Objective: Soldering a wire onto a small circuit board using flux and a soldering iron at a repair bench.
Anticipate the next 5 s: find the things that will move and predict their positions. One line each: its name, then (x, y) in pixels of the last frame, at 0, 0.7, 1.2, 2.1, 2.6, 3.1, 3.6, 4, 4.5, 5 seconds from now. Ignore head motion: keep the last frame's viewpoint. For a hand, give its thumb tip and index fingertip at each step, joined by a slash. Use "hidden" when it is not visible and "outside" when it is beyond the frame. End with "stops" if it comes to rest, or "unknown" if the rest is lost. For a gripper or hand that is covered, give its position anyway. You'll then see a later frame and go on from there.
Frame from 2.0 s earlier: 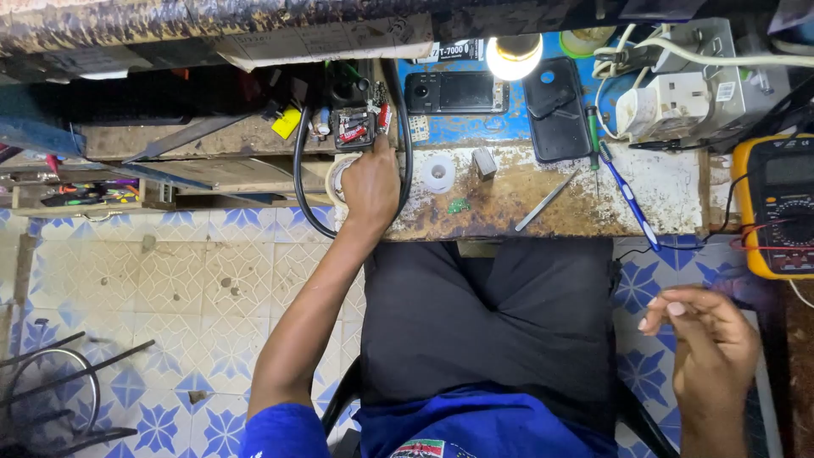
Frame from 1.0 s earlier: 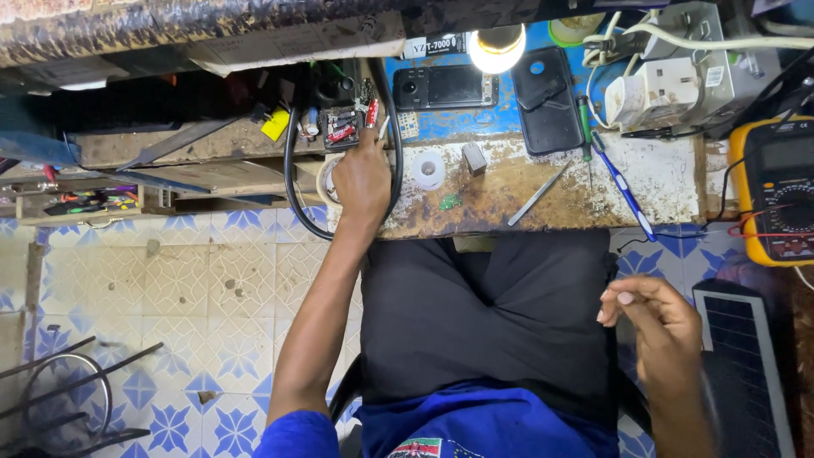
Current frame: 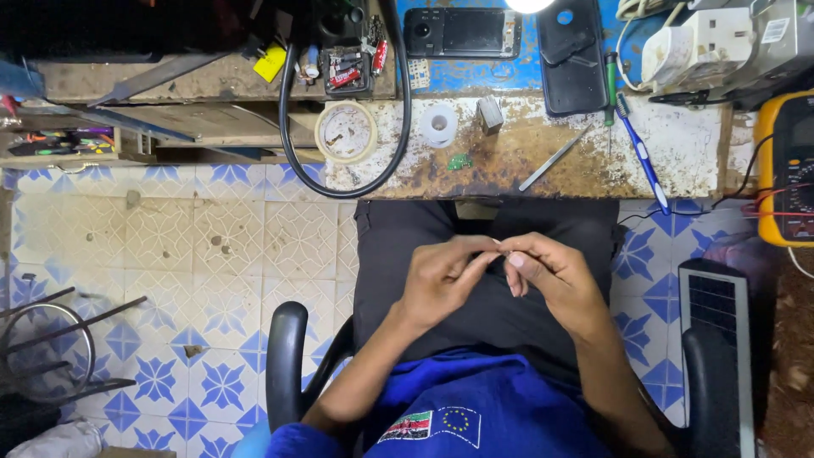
small white connector plug: (497, 247) (454, 263) (467, 274) (493, 295) (507, 289) (536, 270) (514, 248) (510, 244) (515, 248) (527, 250)
left hand: (493, 257)/(503, 242) (413, 219)/(473, 197) (434, 221)/(487, 207) (414, 210)/(447, 242) (436, 215)/(469, 243) (433, 249)/(461, 269) (502, 254)/(505, 229) (510, 248)/(513, 236) stops
right hand: (516, 255)/(495, 250) (454, 266)/(445, 252) (451, 270)/(454, 265) (486, 297)/(487, 290) (496, 288)/(497, 285) (521, 266)/(520, 267) (522, 249)/(518, 250) (515, 248)/(507, 243) (522, 258)/(522, 247) (529, 253)/(532, 246)

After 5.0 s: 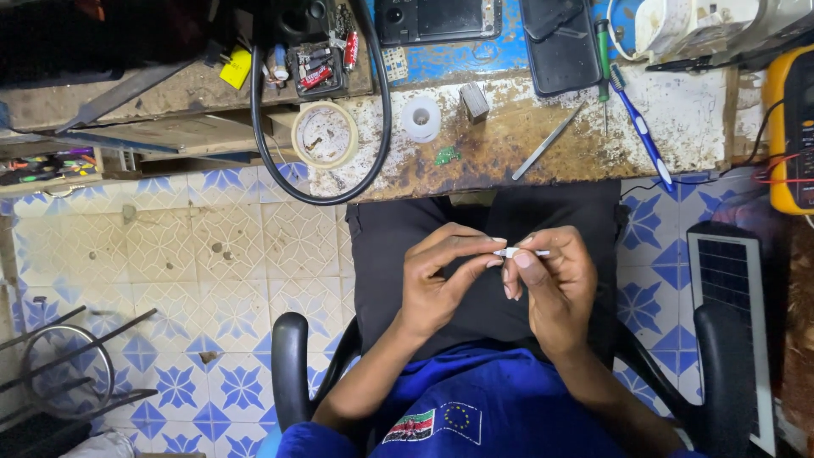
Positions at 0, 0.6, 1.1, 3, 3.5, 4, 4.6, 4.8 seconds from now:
small white connector plug: (519, 253) (519, 255) (503, 257) (412, 238) (416, 249) (411, 248) (418, 226) (439, 206)
left hand: (501, 257)/(501, 243) (501, 259)/(502, 247) (493, 261)/(495, 248) (390, 237)/(397, 229) (393, 246)/(402, 240) (396, 240)/(400, 237) (418, 215)/(418, 207) (436, 205)/(434, 199)
right hand: (521, 255)/(524, 246) (522, 256)/(528, 252) (510, 264)/(515, 260) unknown

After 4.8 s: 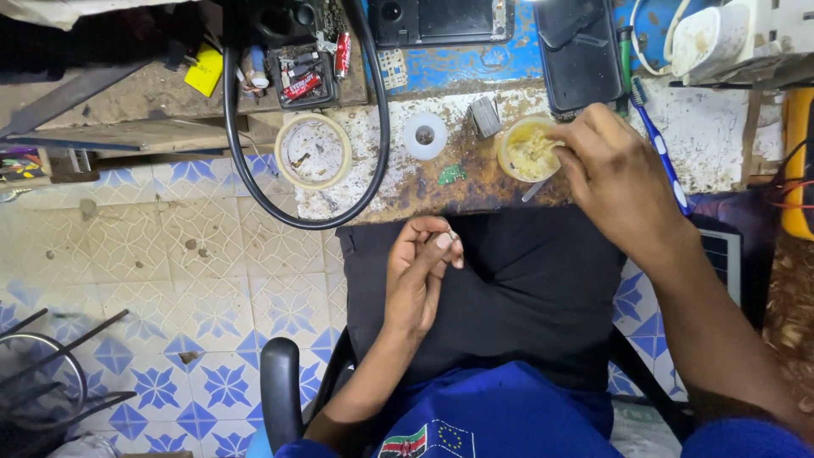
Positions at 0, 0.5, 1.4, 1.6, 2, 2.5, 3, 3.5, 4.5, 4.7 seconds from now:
small white connector plug: (450, 238) (464, 235) (464, 228) (466, 224) (512, 177) (539, 136) (523, 142) (531, 143) (539, 149) (540, 150)
thin flux applicator stick: (548, 144) (544, 140) (544, 147) (556, 141) (597, 124) (629, 112) (613, 121) (598, 125) (575, 136) (576, 135)
left hand: (446, 238)/(444, 229) (462, 238)/(458, 226) (460, 240)/(461, 219) (459, 229)/(470, 215) (502, 184)/(498, 182) (535, 135)/(527, 135) (524, 150)/(513, 144) (525, 151)/(517, 137) (541, 158)/(525, 144) (543, 159)/(526, 145)
right hand: (559, 151)/(554, 131) (555, 145)/(557, 141) (569, 148)/(565, 144) (583, 139)/(577, 136) (623, 121)/(616, 124) (662, 117)/(652, 120) (649, 123)/(634, 129) (639, 118)/(621, 120) (609, 131)/(591, 129) (611, 128)/(595, 128)

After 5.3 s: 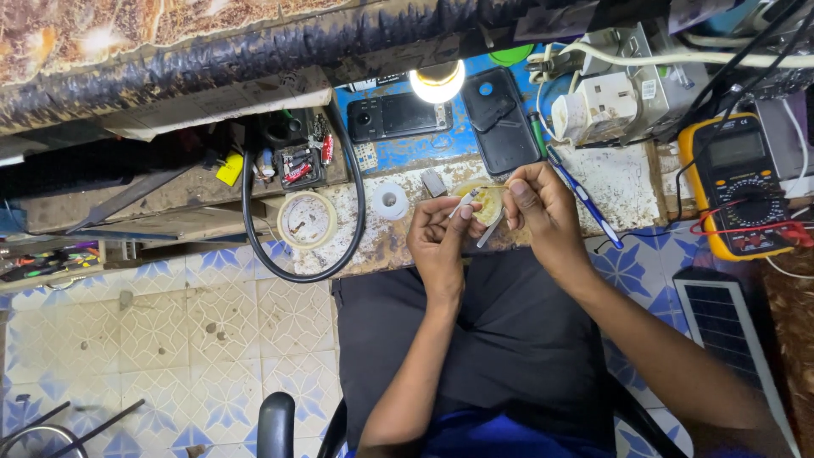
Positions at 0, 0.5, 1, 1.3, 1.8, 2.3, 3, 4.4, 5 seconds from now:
small white connector plug: (467, 200) (466, 200) (466, 200) (469, 199) (463, 207) (454, 211) (364, 275) (367, 173) (374, 173)
thin flux applicator stick: (493, 187) (498, 182) (494, 193) (502, 186) (493, 191) (479, 199) hidden hidden hidden
left hand: (468, 207)/(457, 199) (466, 205)/(457, 198) (467, 205)/(458, 198) (469, 206)/(460, 199) (470, 207)/(459, 199) (458, 211)/(445, 206) (368, 276)/(360, 273) (371, 169)/(365, 169) (378, 170)/(374, 170)
right hand: (517, 180)/(509, 184) (521, 178)/(514, 181) (521, 194)/(517, 186) (525, 189)/(524, 183) (515, 197)/(514, 190) (490, 205)/(491, 202) (464, 189)/(441, 184) (398, 212)/(407, 213) (404, 232)/(413, 235)

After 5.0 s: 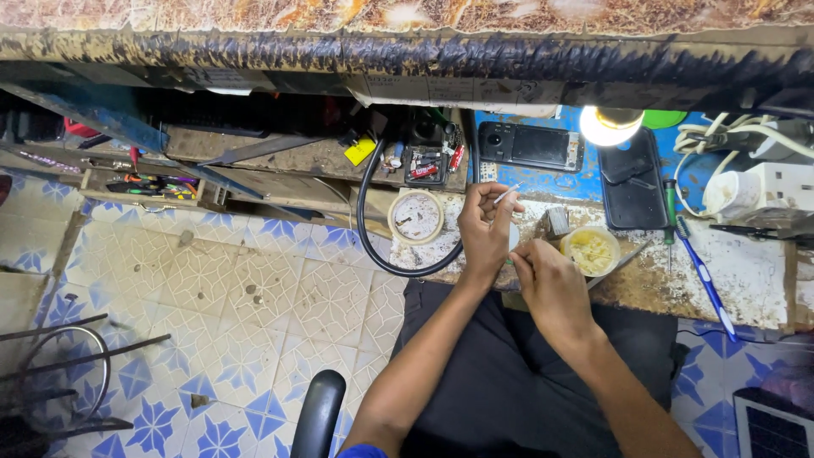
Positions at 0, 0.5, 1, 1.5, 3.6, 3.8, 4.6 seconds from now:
small white connector plug: (505, 195) (504, 194) (512, 197) (511, 195) (502, 302) (504, 298) (519, 275)
left hand: (512, 193)/(506, 191) (509, 193)/(503, 190) (518, 195)/(510, 191) (516, 197)/(511, 193) (496, 310)/(500, 304) (499, 300)/(502, 300) (517, 278)/(508, 286)

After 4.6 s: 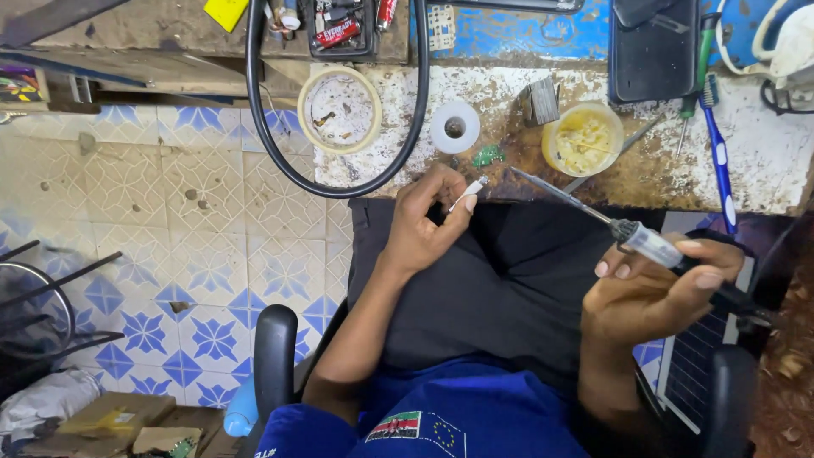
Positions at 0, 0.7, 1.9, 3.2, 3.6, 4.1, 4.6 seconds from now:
soldering iron: (649, 244) (609, 241) (599, 241) stops
right hand: (714, 278)/(682, 251) (644, 254)/(641, 247) (627, 254)/(629, 249) (617, 269)/(625, 256) stops

